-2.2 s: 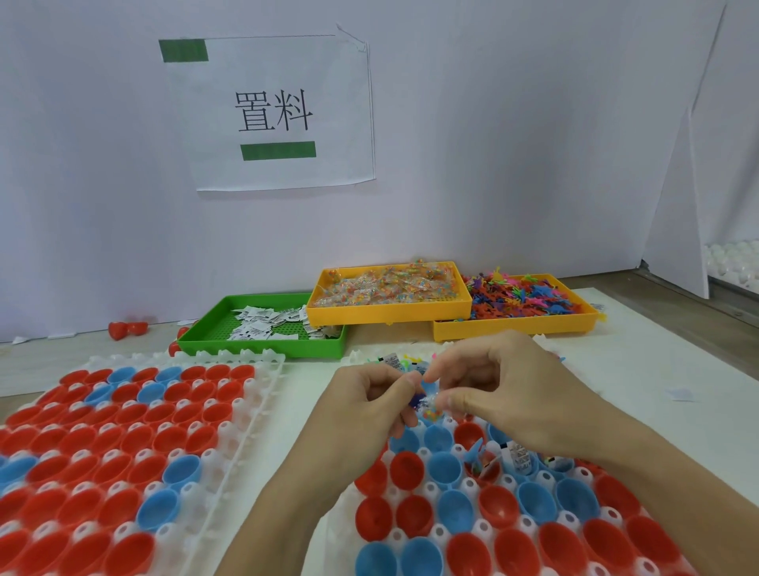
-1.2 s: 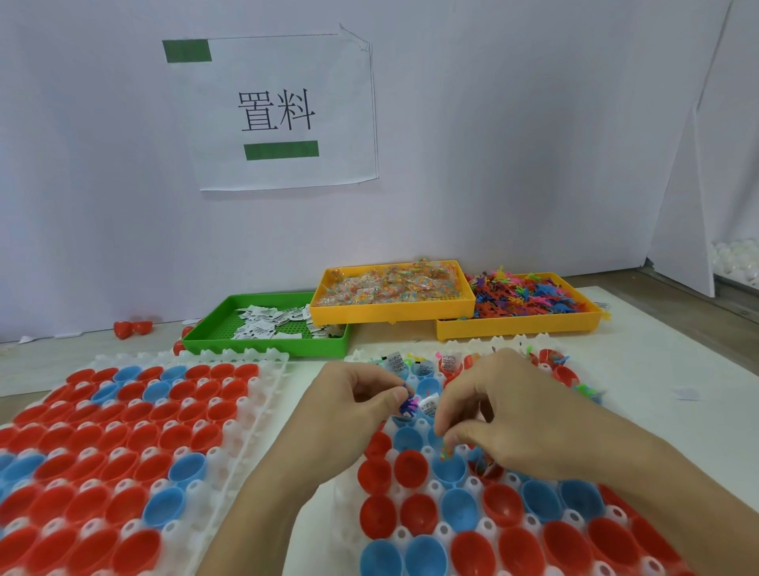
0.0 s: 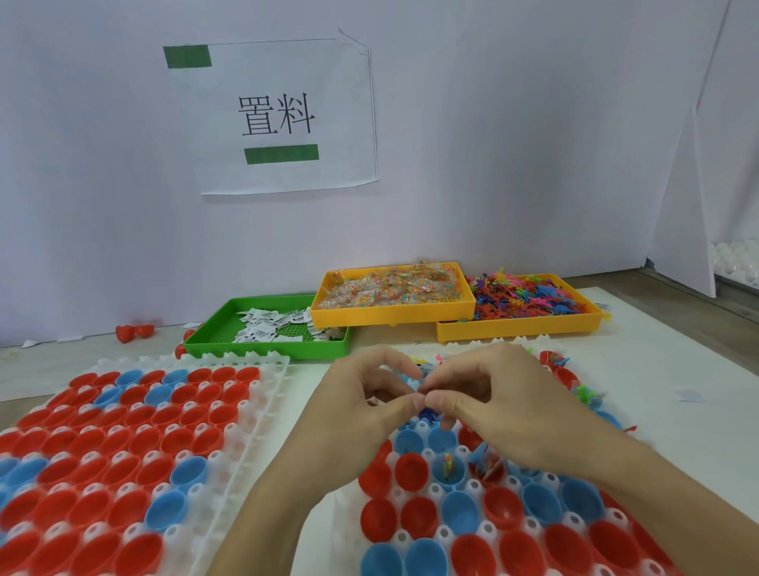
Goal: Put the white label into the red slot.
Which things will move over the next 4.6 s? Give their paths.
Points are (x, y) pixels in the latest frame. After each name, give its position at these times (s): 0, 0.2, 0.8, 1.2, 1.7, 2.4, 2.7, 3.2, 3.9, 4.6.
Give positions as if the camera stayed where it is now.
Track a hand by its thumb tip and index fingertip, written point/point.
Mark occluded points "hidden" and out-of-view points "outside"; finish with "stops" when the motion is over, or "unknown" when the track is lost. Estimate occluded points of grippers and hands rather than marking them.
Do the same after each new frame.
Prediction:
dark blue plastic toy: (427, 414) (436, 386) (425, 380) (447, 458) (450, 475) stops
white printed label: hidden hidden hidden hidden hidden hidden hidden (309, 297) (361, 340) (436, 403)
left hand: (424, 395)/(426, 379) (417, 367)/(425, 353) (417, 393)/(420, 375) (343, 383)/(361, 376) (340, 385)/(356, 379) (292, 333)/(297, 322) (310, 333)/(308, 330) (308, 293)/(307, 313) (430, 380)/(444, 355) (430, 384)/(438, 382)
right hand: (420, 394)/(411, 396) (439, 372)/(433, 378) (431, 376)/(428, 377) (442, 442)/(446, 452) (428, 468)/(434, 462) (434, 402)/(429, 410) (435, 400)/(429, 403) (443, 383)/(444, 398) (433, 353)/(429, 379) (432, 379)/(430, 393)

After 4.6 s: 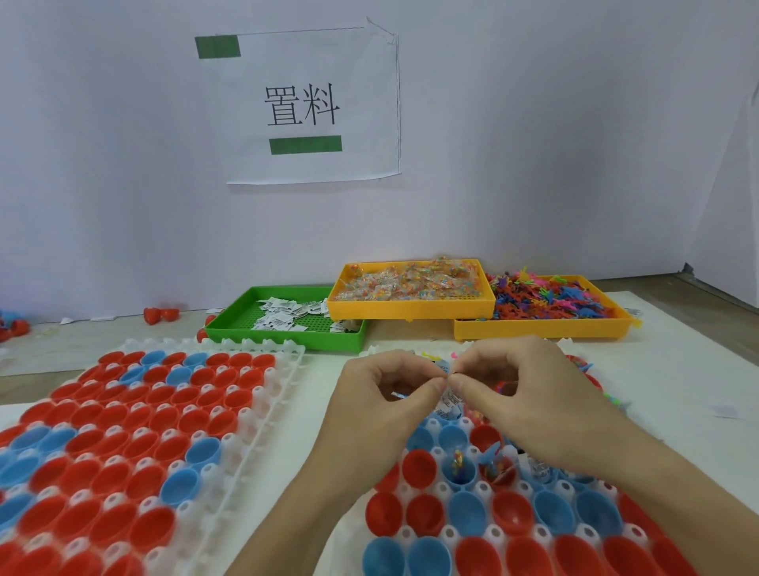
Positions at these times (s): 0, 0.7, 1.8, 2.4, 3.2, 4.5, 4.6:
white printed label: (448, 401) (461, 458) stops
left hand: (443, 382)/(451, 380) (407, 372)/(420, 374) (410, 378)/(424, 377) (398, 371)/(414, 374) (333, 373)/(355, 373) (339, 374)/(355, 367) (346, 375)/(363, 373)
right hand: (445, 377)/(442, 391) (449, 434)/(445, 451) (449, 447)/(438, 450) (444, 426)/(437, 431) (575, 304)/(560, 298) (414, 429)/(415, 435) (412, 443)/(411, 444)

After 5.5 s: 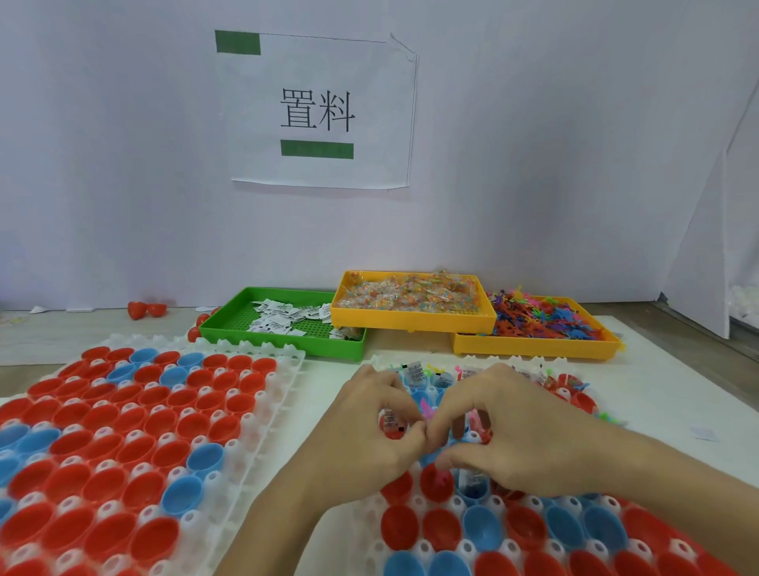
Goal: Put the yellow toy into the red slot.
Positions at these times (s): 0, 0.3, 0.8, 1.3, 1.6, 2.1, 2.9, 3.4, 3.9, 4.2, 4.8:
clear candy packet: hidden hidden hidden (430, 275) (441, 280) (431, 475) (432, 485) (434, 477) (429, 467) (425, 396) (421, 379)
left hand: (429, 422)/(426, 447) (418, 405)/(418, 429) (455, 458)/(451, 452) (441, 456)/(443, 458) (442, 458)/(444, 462) (434, 461)/(437, 474) (432, 472)/(451, 468) (440, 471)/(446, 463) (437, 445)/(435, 453) (415, 385)/(420, 398) (422, 382)/(416, 380)
right hand: (430, 455)/(425, 453) (448, 304)/(440, 311) (412, 285)/(436, 297) (438, 277)/(435, 283) (442, 284)/(446, 286) (434, 462)/(432, 470) (421, 468)/(429, 474) (428, 432)/(432, 442) (426, 383)/(426, 398) (426, 386)/(426, 397) (415, 366)/(414, 390)

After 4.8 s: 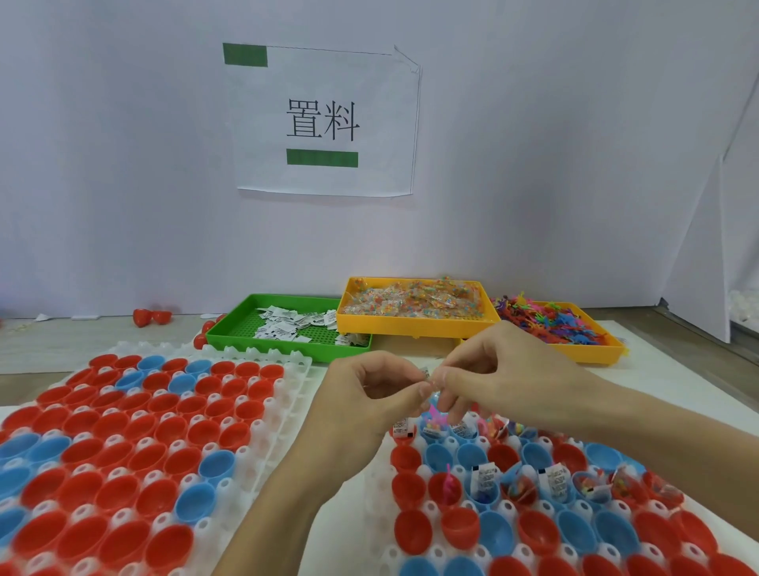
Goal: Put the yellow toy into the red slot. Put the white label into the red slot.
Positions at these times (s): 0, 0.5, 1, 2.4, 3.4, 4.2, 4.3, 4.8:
clear candy packet: (432, 385) (444, 480) hidden hidden hidden (446, 490) stops
white printed label: hidden hidden hidden hidden (420, 357) (499, 390) (496, 391) (491, 397)
small bunch of white labels: hidden hidden hidden hidden (413, 354) (376, 372) (344, 341) hidden
left hand: (433, 388)/(426, 385) (372, 356)/(388, 366) (375, 361)/(391, 372) (320, 322)/(329, 332) (399, 358)/(417, 345) (382, 373)/(399, 350) (342, 339)/(349, 316) (309, 307)/(327, 296)
right hand: (426, 371)/(424, 396) (429, 459)/(433, 466) (422, 484)/(423, 474) (604, 395)/(578, 393) (566, 365)/(529, 359) (491, 380)/(494, 370) (490, 381)/(495, 381) (486, 380)/(490, 387)

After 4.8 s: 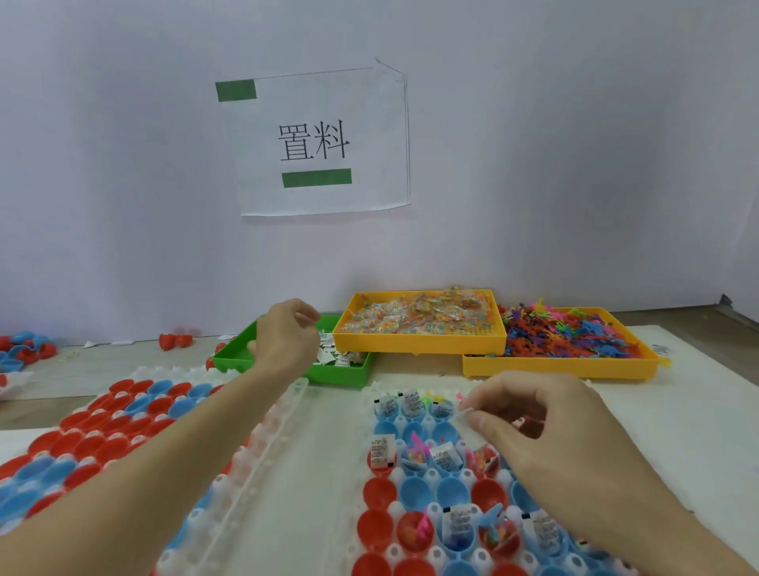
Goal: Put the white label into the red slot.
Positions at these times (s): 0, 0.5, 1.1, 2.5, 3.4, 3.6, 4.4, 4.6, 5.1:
white printed label: (468, 429) (419, 506) (422, 539) stops
red plastic toy: hidden hidden hidden hidden hidden hidden hidden (384, 488) (366, 513)
left hand: (301, 330)/(319, 317) (408, 443)/(413, 463) (398, 483)/(408, 500) (429, 534)/(422, 530) (346, 419)/(361, 418) (343, 419)/(358, 421) (349, 423)/(363, 429) stops
right hand: (457, 411)/(456, 421) (419, 493)/(417, 498) (410, 530)/(411, 543) (410, 521)/(405, 521) (578, 322)/(573, 327) (559, 342)/(564, 345) (409, 417)/(395, 411) (395, 469)/(362, 471) (363, 491)/(351, 500)

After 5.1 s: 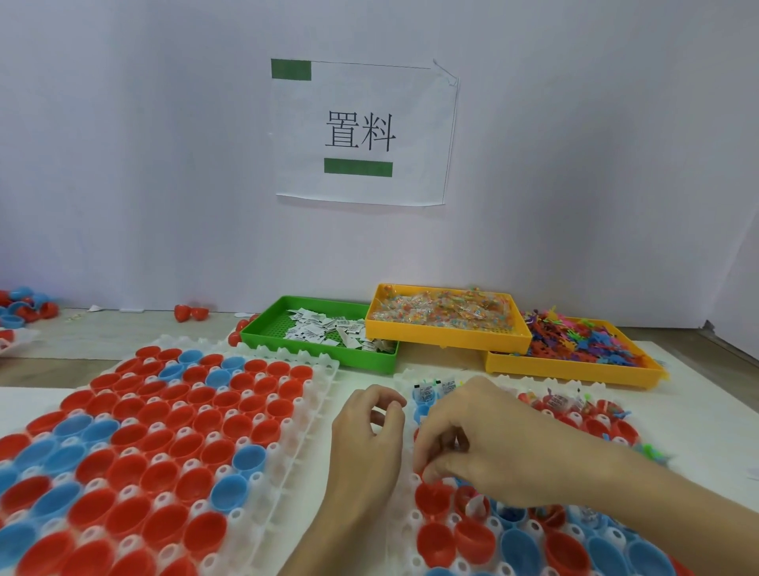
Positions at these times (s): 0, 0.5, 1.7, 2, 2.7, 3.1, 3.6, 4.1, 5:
red plastic toy: (428, 482) (425, 467) (433, 500) stops
clear candy packet: hidden hidden hidden (409, 315) (395, 373) (417, 389) (437, 456) (433, 494) (439, 493)
left hand: (398, 402)/(411, 405) (392, 406)/(409, 407) (376, 407)/(399, 415) (376, 405)/(399, 413) (407, 376)/(399, 361) (413, 392)/(422, 382) (373, 391)/(396, 406) (374, 402)/(397, 410) (356, 348)/(366, 338)
right hand: (424, 462)/(414, 469) (428, 451)/(418, 455) (431, 304)/(433, 301) (408, 317)/(411, 317) (398, 374)/(390, 364) (418, 389)/(411, 382) (433, 451)/(434, 446) (427, 489)/(421, 479) (611, 373)/(578, 357)

